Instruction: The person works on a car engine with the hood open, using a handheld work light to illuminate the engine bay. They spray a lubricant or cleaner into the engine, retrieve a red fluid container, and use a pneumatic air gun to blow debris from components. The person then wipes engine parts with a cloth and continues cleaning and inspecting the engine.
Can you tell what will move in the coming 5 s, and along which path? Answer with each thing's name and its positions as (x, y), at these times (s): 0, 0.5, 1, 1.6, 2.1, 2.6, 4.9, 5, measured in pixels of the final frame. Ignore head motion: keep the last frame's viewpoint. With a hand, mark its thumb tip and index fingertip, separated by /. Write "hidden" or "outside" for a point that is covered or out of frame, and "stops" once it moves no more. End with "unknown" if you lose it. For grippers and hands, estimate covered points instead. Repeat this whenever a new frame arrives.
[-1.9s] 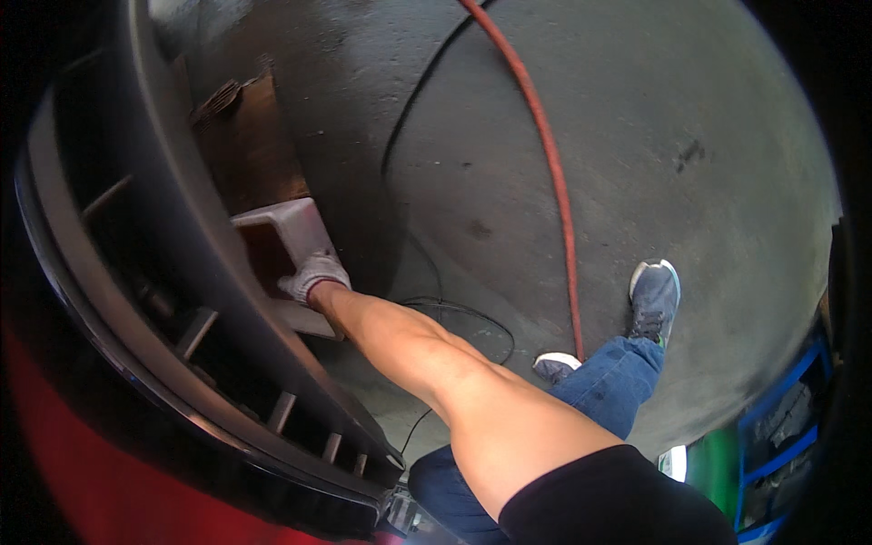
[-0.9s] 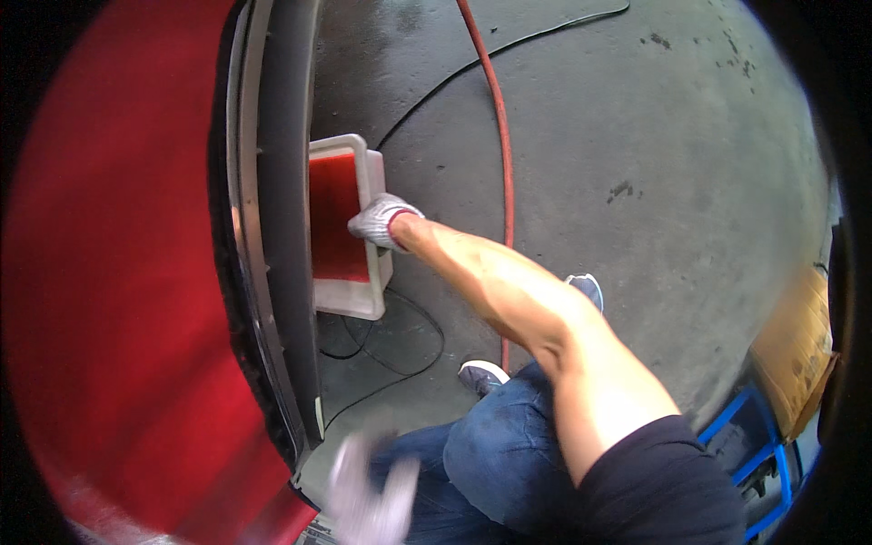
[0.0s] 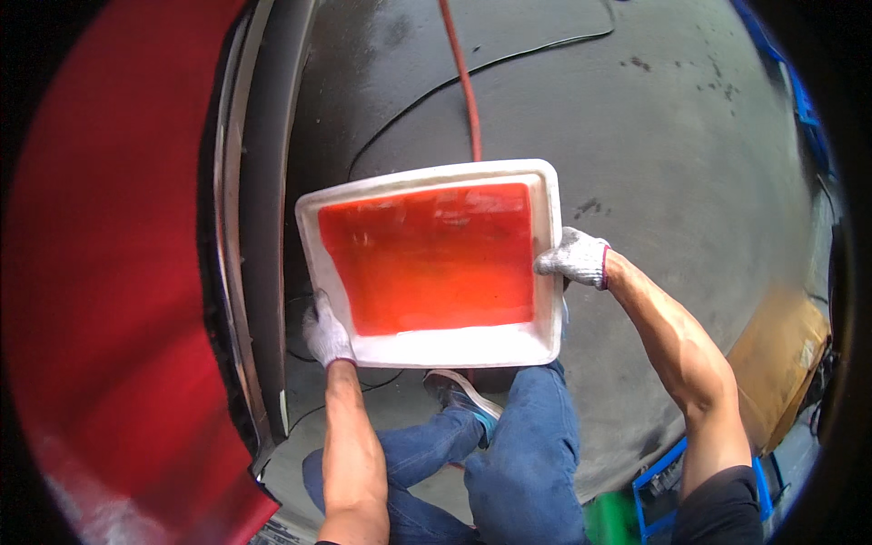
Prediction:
white plastic drain tray: (428, 264) (461, 236) (797, 141) hidden (790, 156) (764, 169) hidden hidden
left hand: (320, 290)/(326, 304) (266, 230)/(275, 249) unknown
right hand: (537, 267)/(536, 259) (586, 276)/(585, 289) (812, 258)/(801, 270) unknown

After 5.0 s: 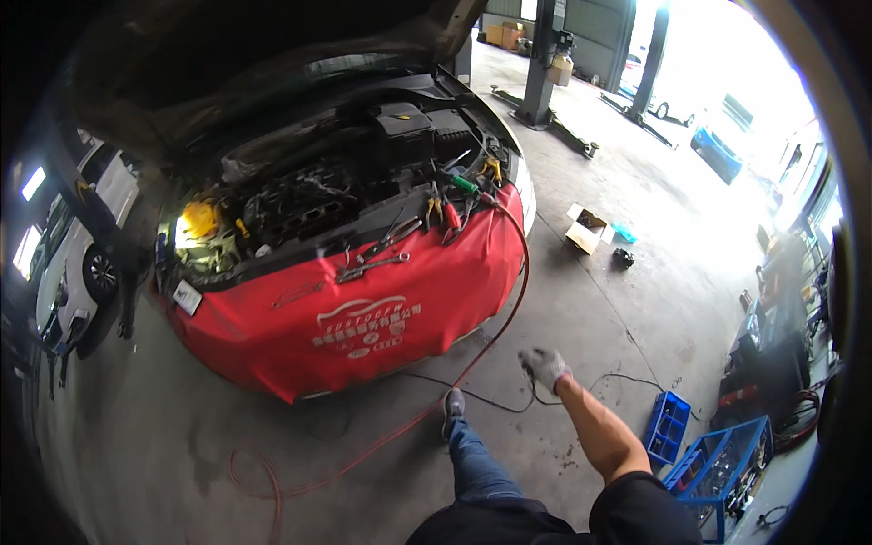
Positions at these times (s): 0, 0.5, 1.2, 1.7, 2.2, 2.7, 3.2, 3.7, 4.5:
yellow air blow gun: (492, 168) (489, 160) (410, 188) (385, 260) (426, 227) (430, 181) (425, 171) (453, 166) (473, 178)
green pneumatic ratchet: (463, 184) (463, 184) (463, 184) (463, 184) (471, 181) (447, 164) (461, 196) (472, 194) (476, 183)
red air hose: (493, 341) (493, 341) (493, 341) (518, 313) (534, 312) (504, 316) (527, 356) (522, 348) (512, 367)
left hand: (371, 514)/(373, 523) (332, 441)/(335, 457) (366, 213)/(391, 210) (347, 276)/(371, 273) (405, 239)/(415, 238) (426, 177)/(432, 190) (461, 190)/(466, 199) (464, 182)/(471, 193) (465, 169)/(465, 185)
right hand: (522, 353)/(524, 363) (492, 181)/(504, 187) (431, 228)/(423, 229) (485, 215)/(486, 204) (484, 204)/(487, 204) (469, 198)/(469, 188) (494, 223)/(493, 224) (497, 213)/(500, 219) (519, 237)/(524, 247)

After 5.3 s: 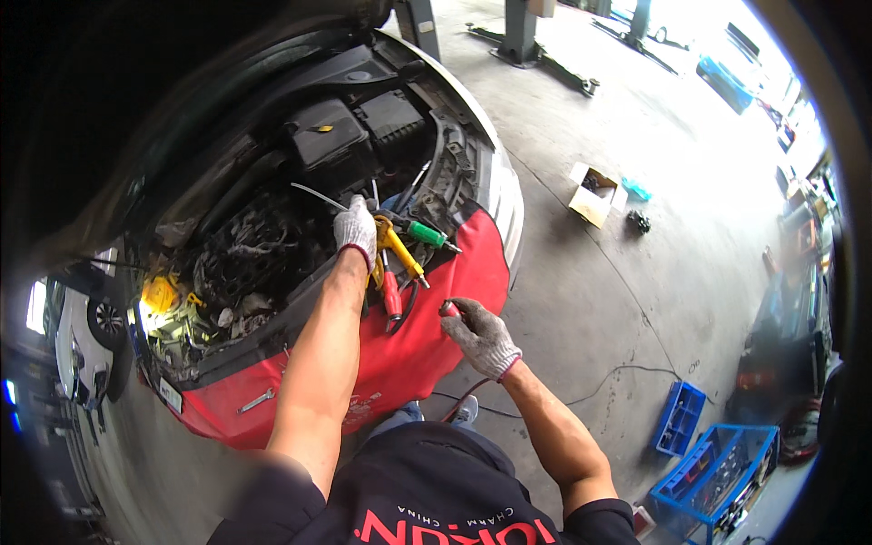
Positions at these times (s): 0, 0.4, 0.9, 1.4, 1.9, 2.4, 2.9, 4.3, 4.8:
yellow air blow gun: (387, 236) (320, 275) (261, 300) (238, 335) (244, 295) (288, 278) (311, 270) (305, 277) (292, 287)
red air hose: (471, 390) (413, 414) (339, 412) (276, 408) (268, 372) hidden hidden (395, 260) (402, 309)
black handheld work light: (143, 313) (143, 313) (143, 313) (143, 313) (143, 324) (132, 340) (222, 334) stops
left hand: (358, 198)/(374, 207) (283, 243)/(298, 239) (232, 269)/(247, 272) (211, 308)/(227, 304) (145, 345)/(139, 356) (136, 359)/(136, 369) (212, 375)/(206, 378) (219, 372)/(215, 375) (219, 373)/(211, 379)
right hand: (446, 320)/(449, 306) (371, 338)/(379, 322) (291, 346)/(299, 343) (247, 369)/(254, 333) (240, 320)/(264, 316) (291, 291)/(306, 289) (317, 278)/(327, 278) (314, 285)/(307, 278) (300, 297)/(298, 289)

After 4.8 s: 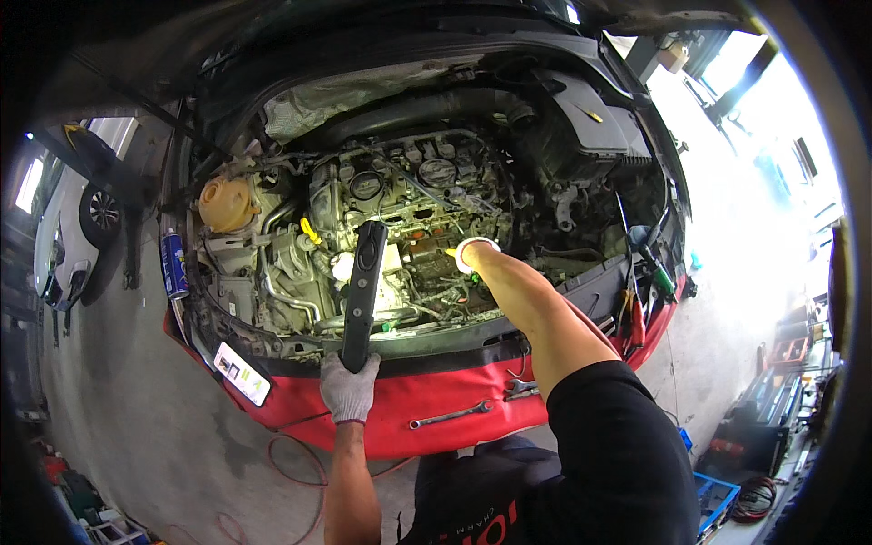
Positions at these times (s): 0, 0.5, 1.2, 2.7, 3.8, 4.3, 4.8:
yellow air blow gun: (451, 252) (418, 272) (404, 279) (478, 249) (479, 251) (423, 268) (466, 255)
red air hose: (589, 323) hidden hidden (608, 319) (600, 321) (597, 319) (592, 316)
black handheld work light: (362, 293) (359, 292) (328, 312) (382, 300) (384, 296) (370, 298) (379, 291)
right hand: (465, 270)/(453, 256) (425, 285)/(427, 276) (451, 276)/(452, 271) (494, 267)/(499, 272) (493, 267)/(496, 270) (446, 282)/(428, 268) (465, 264)/(465, 258)

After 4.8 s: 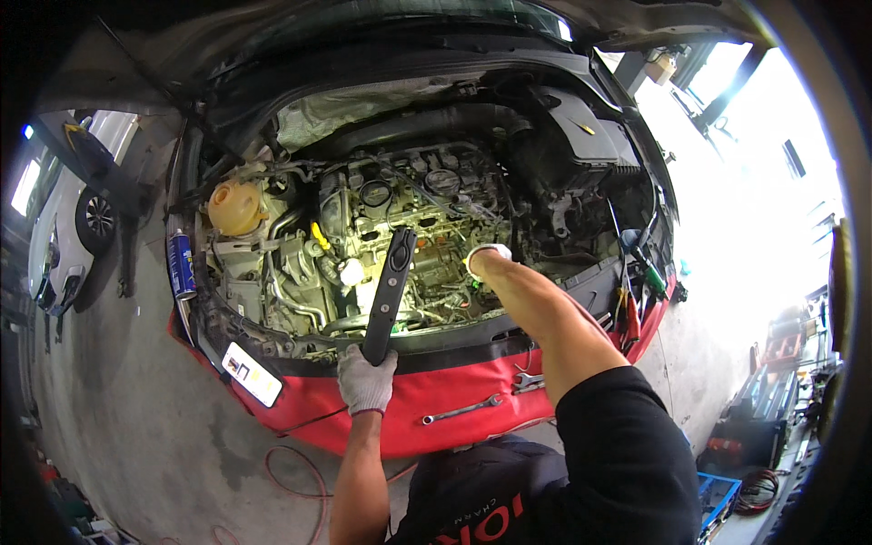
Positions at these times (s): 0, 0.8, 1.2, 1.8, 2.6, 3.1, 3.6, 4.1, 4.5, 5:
yellow air blow gun: (466, 262) (445, 278) (470, 270) (473, 270) (478, 269) (613, 254) (599, 292) (593, 292) (582, 299) (665, 251)
red air hose: (589, 316) (587, 325) (588, 319) (582, 327) (622, 348) (657, 366) (656, 357) (656, 349) (656, 343) (666, 374)
black handheld work light: (388, 293) (391, 294) (390, 294) (390, 296) (393, 293) (436, 290) (453, 265) (448, 273) (431, 269) (425, 266)
left hand: (393, 355)/(361, 353) (393, 354)/(362, 353) (392, 353)/(361, 353) (390, 355)/(361, 356) (395, 353)/(362, 350) (421, 350)/(391, 342) (450, 328)/(425, 322) (451, 332)/(425, 323) (445, 334)/(416, 329) (443, 334)/(409, 330)
right hand: (465, 270)/(465, 265) (454, 284)/(456, 279) (474, 284)/(478, 281) (470, 292)/(473, 291) (503, 283)/(501, 281) (609, 277)/(614, 267) (599, 312)/(605, 298) (592, 311)/(597, 303) (583, 318)/(590, 306) (664, 263)/(663, 265)

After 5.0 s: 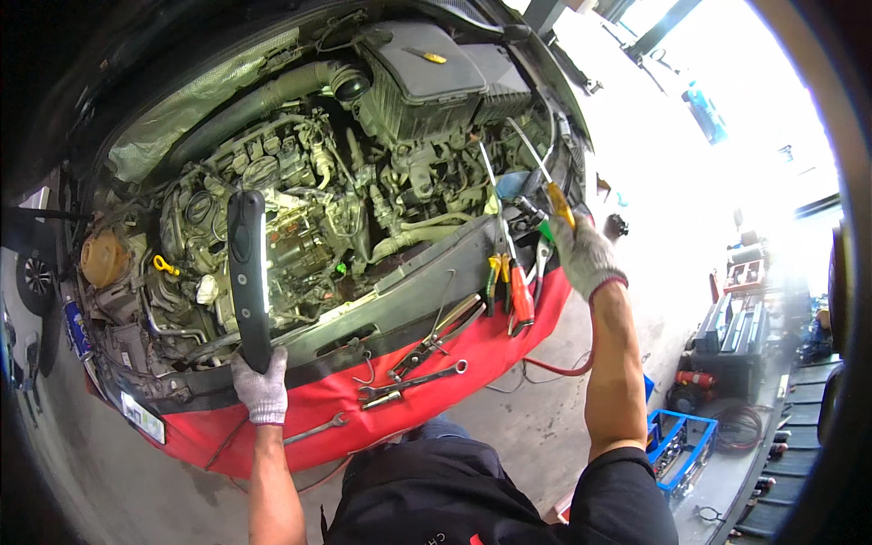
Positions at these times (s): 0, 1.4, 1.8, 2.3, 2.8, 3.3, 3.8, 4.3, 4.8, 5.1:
yellow air blow gun: (557, 202) (582, 116) (548, 121) (549, 123) (545, 133) (545, 133) (545, 133) (545, 133) hidden hidden
red air hose: (572, 372) (597, 232) (598, 222) (599, 212) (578, 230) (578, 230) (578, 230) (578, 230) hidden hidden
black handheld work light: (249, 277) (260, 274) (248, 273) (239, 270) (218, 268) (192, 299) (212, 316) (195, 317) (182, 316) (183, 314)
left hand: (280, 349)/(250, 348) (280, 339)/(252, 345) (278, 336)/(253, 345) (277, 332)/(256, 344) (262, 327)/(246, 334) (238, 355)/(236, 352) (225, 381)/(201, 378) (226, 380)/(193, 380) stops
right hand: (557, 218)/(563, 219) (569, 131)/(571, 129) (544, 133)/(546, 126) (555, 139)/(567, 127) (394, 305)/(394, 292) (319, 411)/(320, 400) (332, 292)/(344, 281) (333, 288)/(347, 284) stops

